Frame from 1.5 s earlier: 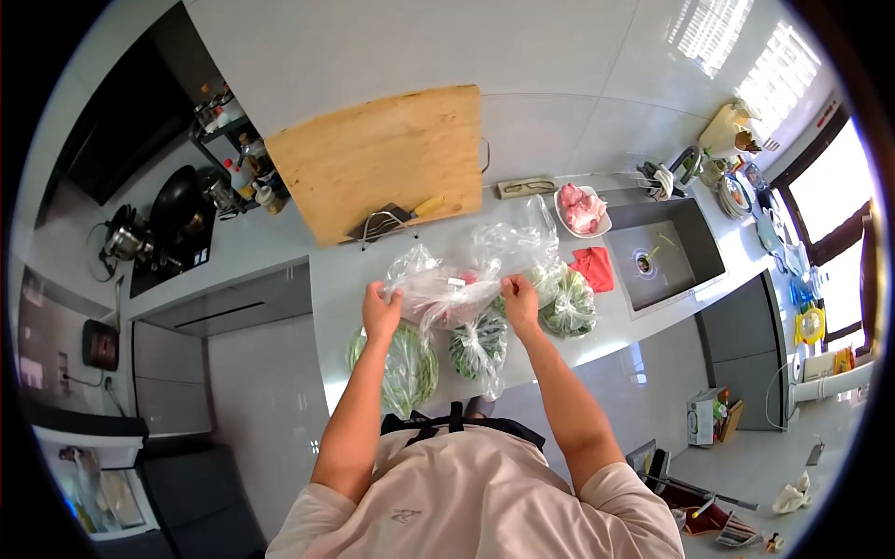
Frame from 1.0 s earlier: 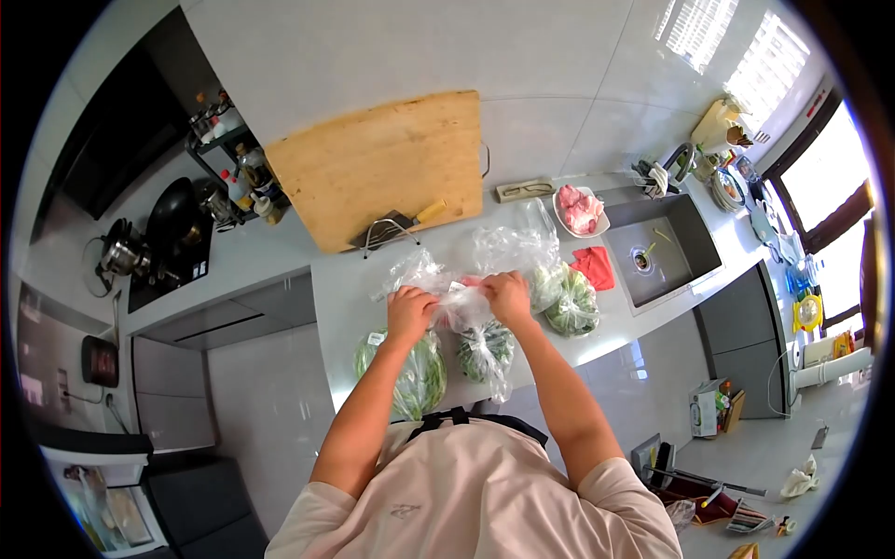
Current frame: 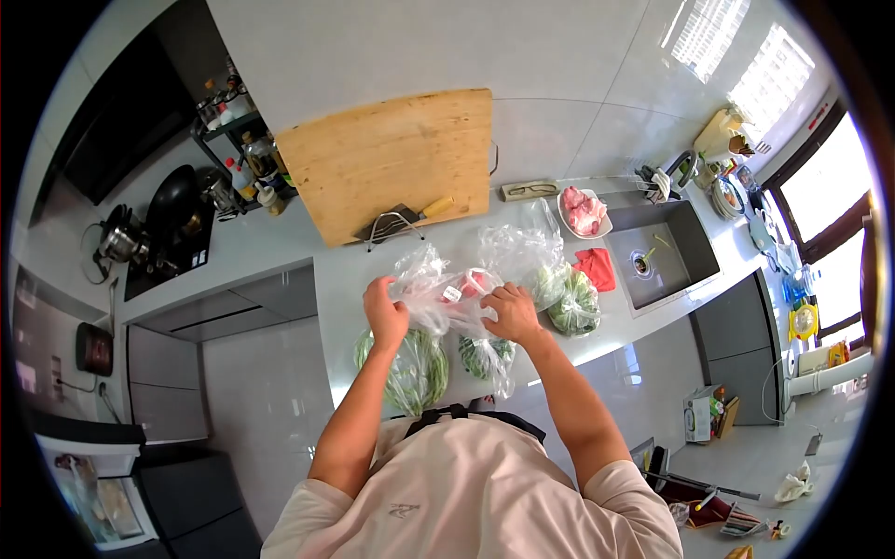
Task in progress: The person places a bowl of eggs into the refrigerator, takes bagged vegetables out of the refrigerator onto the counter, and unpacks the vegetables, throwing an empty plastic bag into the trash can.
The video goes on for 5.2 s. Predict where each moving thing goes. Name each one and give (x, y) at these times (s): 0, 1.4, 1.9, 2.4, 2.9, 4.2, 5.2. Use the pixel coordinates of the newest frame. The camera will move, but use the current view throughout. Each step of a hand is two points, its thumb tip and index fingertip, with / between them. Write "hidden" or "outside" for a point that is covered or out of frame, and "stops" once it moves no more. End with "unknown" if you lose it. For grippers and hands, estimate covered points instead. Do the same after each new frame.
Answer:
loose red tomato: (473, 284) (473, 284) (452, 269) (469, 280) (480, 272) stops
tomato in a large clear plastic bag: (447, 302) (444, 286) (437, 286) (443, 292) (434, 295) (396, 282) (261, 390)
left hand: (397, 297)/(397, 282) (425, 313)/(422, 280) (416, 314)/(413, 282) (419, 312)/(425, 296) (394, 319)/(400, 307) (395, 298)/(388, 276) (245, 393)/(245, 392)
right hand: (488, 315)/(491, 317) (469, 286)/(479, 265) (450, 281)/(457, 256) (470, 294)/(477, 268) (474, 284)/(494, 262) (393, 271)/(403, 260) (270, 370)/(266, 366)

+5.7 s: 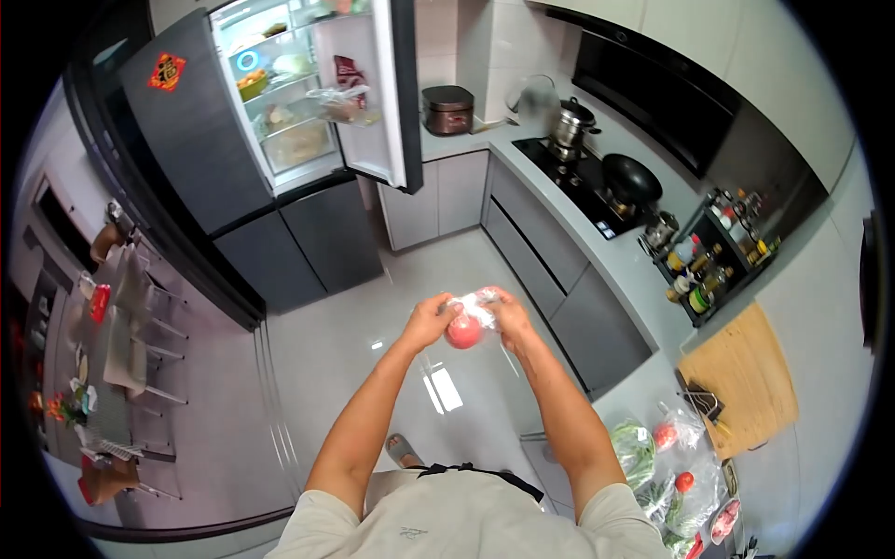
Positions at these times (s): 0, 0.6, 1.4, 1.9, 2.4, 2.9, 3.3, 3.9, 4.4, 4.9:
tomato in a large clear plastic bag: (467, 320) (356, 189) (359, 93) (350, 100) (350, 100) (350, 100) (350, 100) hidden hidden hidden
gray refrigerator door: (371, 91) (371, 91) (371, 91) (372, 66) (371, 70) (331, 78) (282, 95) stops
left hand: (460, 308)/(458, 304) (344, 196)/(344, 179) (349, 100)/(352, 94) (339, 103)/(343, 90) (323, 117)/(324, 103) (269, 150)/(261, 138) (246, 160)/(240, 148) (254, 144)/(247, 132) (270, 153)/(259, 137) (352, 200)/(354, 178)
right hand: (480, 305)/(477, 294) (375, 184)/(373, 180) (363, 93)/(371, 88) (396, 81)/(414, 73) (393, 90)/(405, 88) (309, 122)/(327, 113) (278, 140)/(283, 131) (287, 135)/(293, 118) (301, 142)/(307, 127) (374, 210)/(394, 199)

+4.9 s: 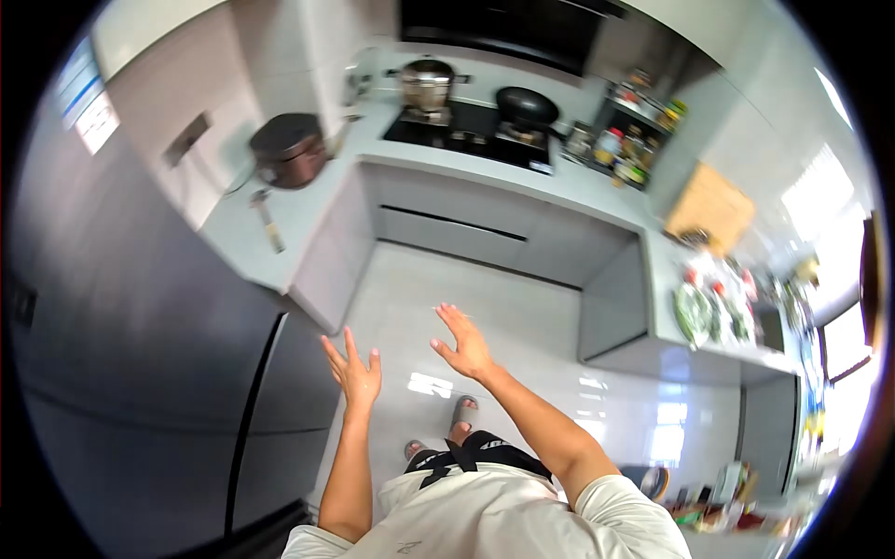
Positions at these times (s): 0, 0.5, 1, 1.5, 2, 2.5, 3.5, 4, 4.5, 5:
large clear plastic bag: hidden (730, 289) (730, 289) (730, 289) (730, 289) (730, 289) (732, 285) (735, 306) (734, 306) (728, 303)
left hand: (375, 354)/(345, 328) (586, 357)/(588, 325) (681, 359)/(688, 336) (730, 332)/(736, 315) (741, 320)/(746, 305) (744, 320)/(746, 303) (738, 292)/(734, 294) stops
right hand: (434, 343)/(439, 309) (622, 364)/(638, 345) (699, 383)/(711, 376) (738, 364)/(747, 361) (752, 339)/(758, 335) (748, 324)/(754, 315) (746, 304)/(743, 300) (752, 309)/(751, 295) (754, 303)/(753, 292) (752, 303)/(747, 299)

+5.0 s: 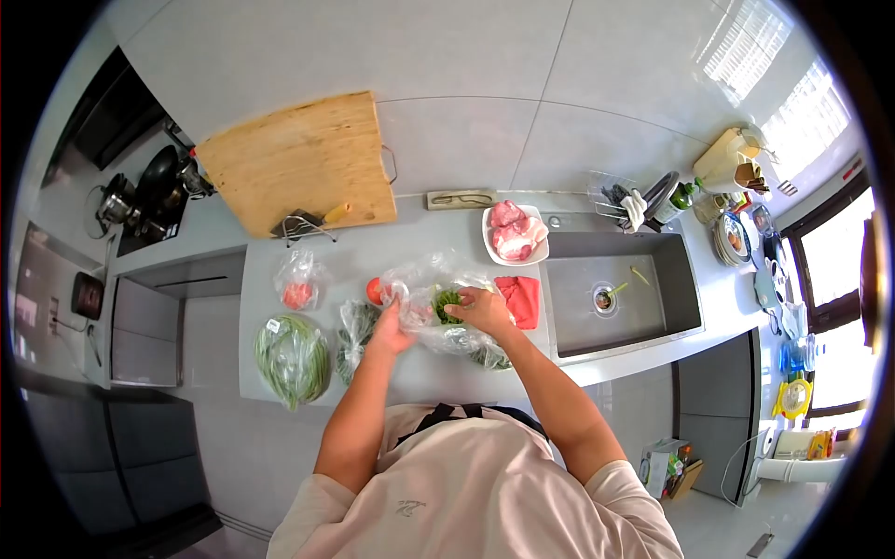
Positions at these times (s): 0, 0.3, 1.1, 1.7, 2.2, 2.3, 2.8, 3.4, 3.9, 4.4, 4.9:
large clear plastic bag: (435, 300) (437, 298) (400, 292) (447, 279) (497, 325) (512, 348) (538, 452) (465, 506) (439, 527) (497, 487) (497, 487)
bunch of leafy green herbs: (447, 305) (451, 305) (477, 284) (464, 270) stops
trash can with orange rim: (451, 512) (451, 512) (451, 512) (451, 512) (451, 512) (451, 512) (451, 512) (451, 512) (451, 512) (451, 513) (473, 501)
left hand: (397, 291)/(414, 292) (404, 284)/(423, 286) (364, 284)/(379, 280) (413, 281)/(410, 268) (506, 324)/(515, 315) (531, 356)/(542, 351) (559, 485)/(562, 474) (477, 514)/(485, 520) (452, 527)/(456, 528) (434, 509)/(444, 507) (449, 498)/(461, 494)
right hand: (448, 312)/(462, 293) (442, 312)/(450, 300) (485, 276)/(492, 269) (491, 287)/(495, 279) (525, 362)/(549, 346) (540, 379)/(559, 366) (568, 492)/(570, 493) (476, 531)/(483, 533) (436, 543)/(442, 545) (437, 520)/(446, 520) (461, 522)/(466, 533)

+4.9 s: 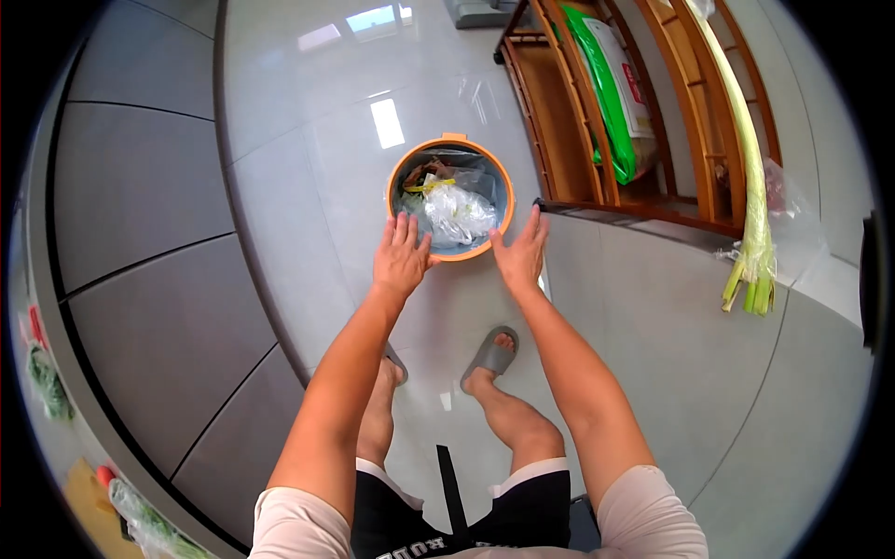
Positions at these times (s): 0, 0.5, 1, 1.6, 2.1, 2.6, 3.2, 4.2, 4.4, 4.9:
loose red tomato: (105, 477) (105, 477) (105, 477) (105, 477) (105, 477) (105, 477) (103, 474) (61, 410) stops
tomato in a small clear plastic bag: (164, 538) (164, 538) (164, 538) (164, 538) (164, 538) (164, 538) (160, 540) (75, 441) stops
trash can with orange rim: (449, 198) (387, 143) stops
bag of dark green vegetables: (131, 503) (131, 503) (131, 503) (131, 503) (131, 505) (67, 441) (73, 452) stops
bag of long green beans: (175, 544) (175, 544) (175, 544) (175, 544) (175, 544) (175, 544) (175, 544) (175, 544) (175, 544) (217, 552)
left hand: (436, 260)/(426, 233) (356, 238)/(344, 203) (161, 492)/(120, 453) unknown
right hand: (499, 225)/(533, 206) (422, 206)/(456, 185) (192, 404)/(189, 360) (68, 451)/(67, 444) (107, 492)/(103, 476) (63, 435)/(53, 411) (104, 490)/(97, 492) (60, 426)/(47, 416) unknown

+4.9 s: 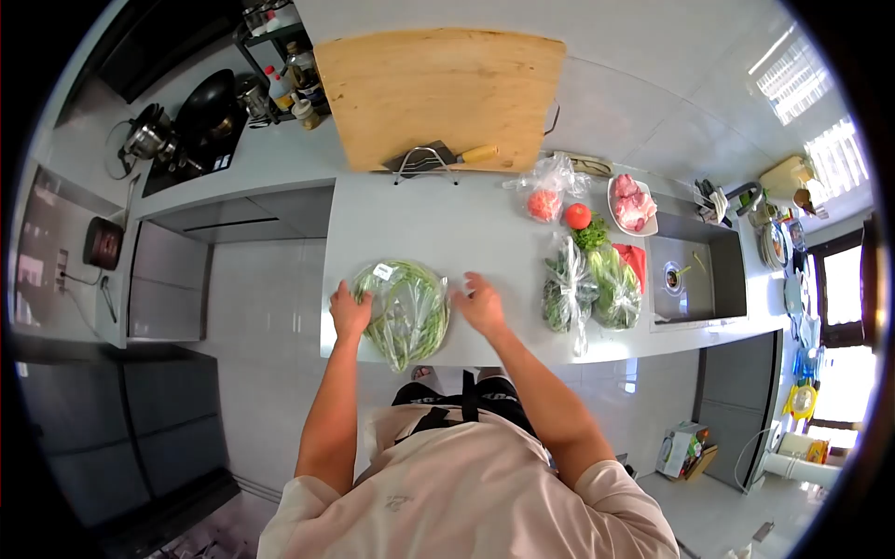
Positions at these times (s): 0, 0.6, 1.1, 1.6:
bag of long green beans: (401, 312) (524, 277) (605, 272) (612, 264)
left hand: (366, 295)/(345, 281) (492, 267)/(481, 247) (559, 259)/(549, 236) (380, 148)/(356, 139)
right hand: (451, 297)/(467, 277) (560, 296)/(573, 280) (638, 270)/(656, 257) (536, 141)/(548, 129)

